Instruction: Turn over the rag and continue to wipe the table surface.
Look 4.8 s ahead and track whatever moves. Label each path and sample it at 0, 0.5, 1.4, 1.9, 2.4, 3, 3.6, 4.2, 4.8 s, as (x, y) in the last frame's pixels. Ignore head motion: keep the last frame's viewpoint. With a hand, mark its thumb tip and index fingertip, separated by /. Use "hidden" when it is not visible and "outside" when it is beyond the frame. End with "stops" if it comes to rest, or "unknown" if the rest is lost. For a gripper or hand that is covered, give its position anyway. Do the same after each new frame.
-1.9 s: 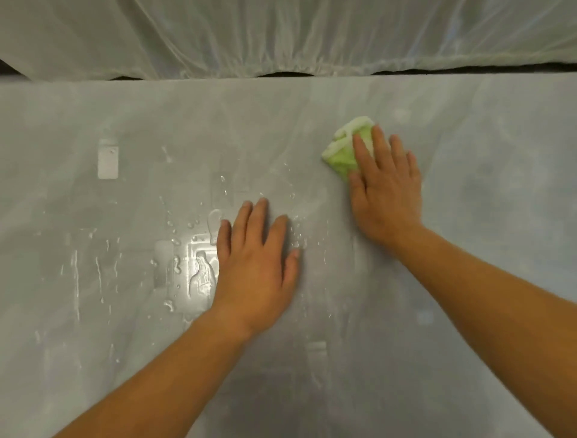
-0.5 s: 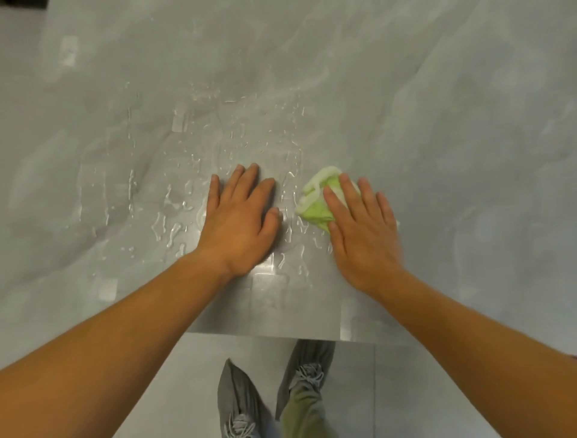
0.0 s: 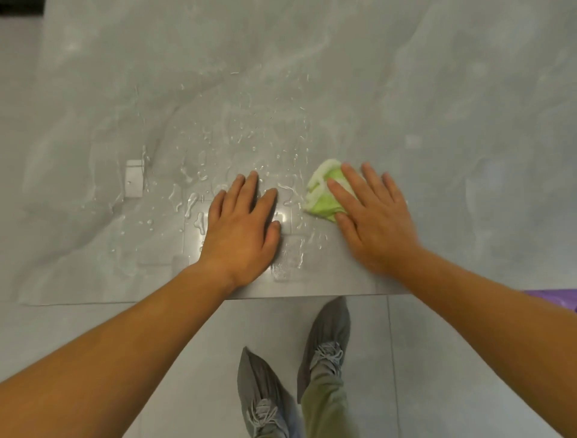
green and white rag: (331, 191) (336, 206) (308, 221) (320, 128) (319, 78) (293, 49) outside (257, 13) (296, 62)
left hand: (274, 220)/(273, 191) (262, 213)/(271, 187) (260, 210)/(267, 191) (248, 160)/(251, 149) (246, 121)/(248, 119) (246, 22)/(239, 2) (238, 15)/outside (230, 28)/(222, 15) (226, 77)/(224, 53)
right hand: (341, 212)/(334, 181) (342, 227)/(338, 199) (320, 243)/(304, 217) (324, 154)/(317, 127) (321, 105)/(317, 78) (300, 74)/(291, 48) outside (268, 36)/(258, 15) (306, 86)/(297, 62)

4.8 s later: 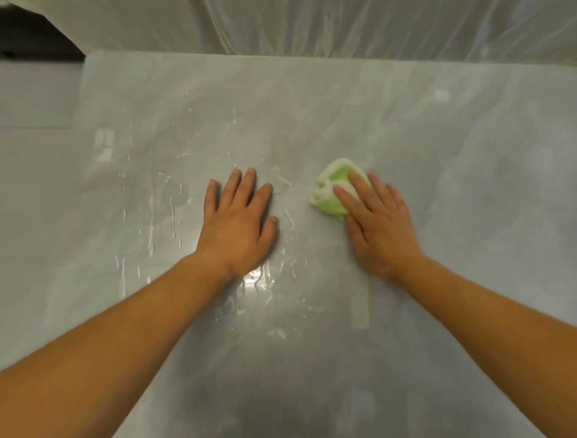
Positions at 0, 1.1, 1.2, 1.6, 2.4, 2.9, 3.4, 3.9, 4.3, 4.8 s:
green and white rag: (341, 189) (305, 321) (303, 333) (295, 361) (263, 365) (269, 323) (291, 238) (290, 154) (275, 87) (231, 100)
left hand: (272, 214)/(267, 179) (244, 362)/(245, 316) (236, 384)/(237, 336) (226, 423)/(229, 368) (187, 394)/(195, 345) (183, 382)/(196, 339) (197, 300)/(198, 259) (209, 170)/(198, 135) (201, 148)/(196, 126) (197, 146)/(195, 125)
right hand: (351, 215)/(341, 186) (315, 353)/(303, 319) (316, 364)/(303, 331) (306, 395)/(297, 358) (279, 396)/(266, 361) (275, 355)/(270, 319) (290, 269)/(291, 237) (294, 184)/(291, 154) (280, 114)/(276, 88) (243, 124)/(236, 103)

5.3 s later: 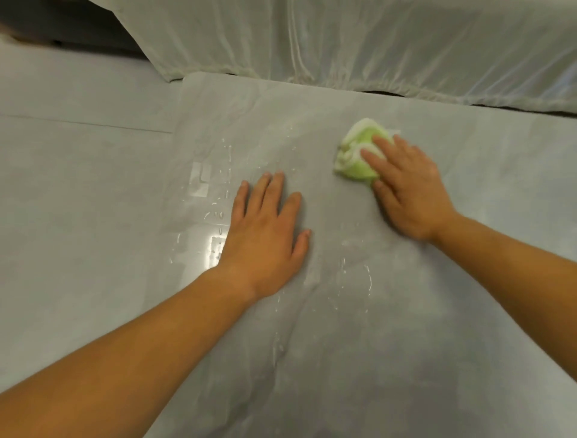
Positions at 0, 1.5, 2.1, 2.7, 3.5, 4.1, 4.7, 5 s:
green and white rag: (364, 151) (334, 336) (349, 415) (297, 408) (285, 369) (278, 274) (302, 166) (270, 127)
left hand: (307, 227)/(295, 196) (286, 377)/(281, 316) outside/(264, 421) outside/(221, 414) outside/(185, 400) (210, 324)/(200, 274) (223, 231)/(207, 195) (225, 230)/(207, 194)
right hand: (375, 180)/(365, 153) (338, 376)/(332, 337) outside/(351, 412) outside/(300, 403) (284, 404)/(287, 361) (275, 307)/(279, 269) (310, 197)/(305, 169) (278, 158)/(273, 130)

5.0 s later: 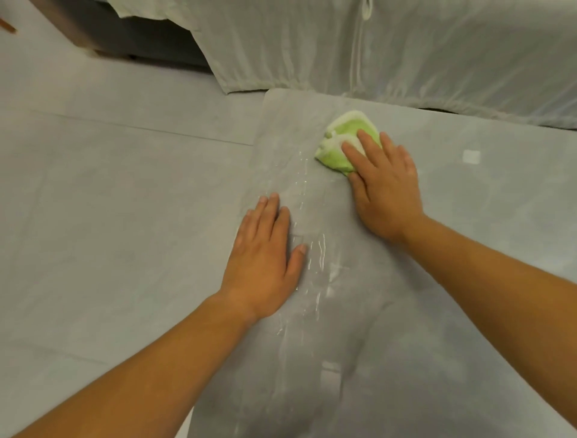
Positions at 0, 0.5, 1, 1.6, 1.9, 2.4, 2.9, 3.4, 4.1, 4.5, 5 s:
green and white rag: (348, 143) (303, 119) (282, 121) (347, 176) (330, 234) (272, 209) (291, 192) (323, 285) (300, 276) (273, 298) (274, 359)
left hand: (304, 241)/(285, 204) (299, 240)/(284, 202) (298, 241)/(283, 203) (291, 269)/(279, 229) (281, 292)/(273, 251) (271, 313)/(264, 270) (266, 330)/(258, 282) (262, 354)/(258, 302) (254, 409)/(252, 353) (247, 432)/(245, 377) outside/(236, 432)
right hand: (354, 173)/(349, 145) (317, 140)/(304, 118) (291, 149)/(279, 125) (359, 203)/(349, 178) (337, 268)/(330, 235) (287, 234)/(273, 208) (303, 216)/(293, 189) (331, 323)/(322, 286) (304, 308)/(301, 272) (288, 328)/(276, 294) (289, 397)/(275, 357)

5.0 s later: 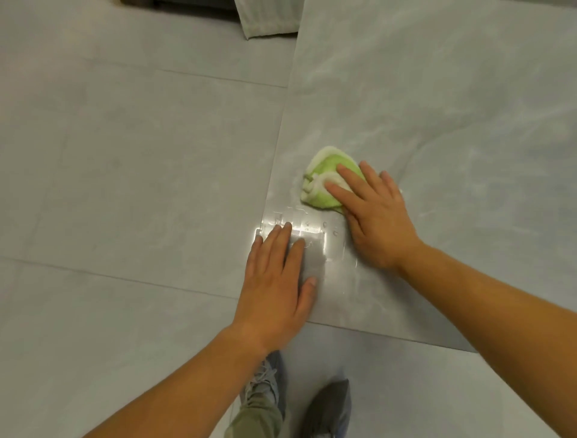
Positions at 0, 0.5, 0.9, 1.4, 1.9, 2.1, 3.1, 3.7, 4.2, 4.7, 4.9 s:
green and white rag: (331, 180) (368, 251) (296, 189) (394, 277) (345, 277) (429, 275) (498, 315) outside outside outside outside
left hand: (312, 273)/(300, 239) (320, 300)/(311, 268) (279, 284)/(252, 244) (290, 295)/(279, 254) (288, 301)/(281, 258) (296, 298)/(285, 259) (513, 301)/(489, 283) outside outside outside outside
right hand: (346, 206)/(330, 183) (382, 286)/(368, 255) (300, 216)/(290, 190) (401, 312)/(391, 280) (353, 312)/(346, 280) (424, 308)/(427, 275) (492, 335)/(515, 344) outside outside outside outside

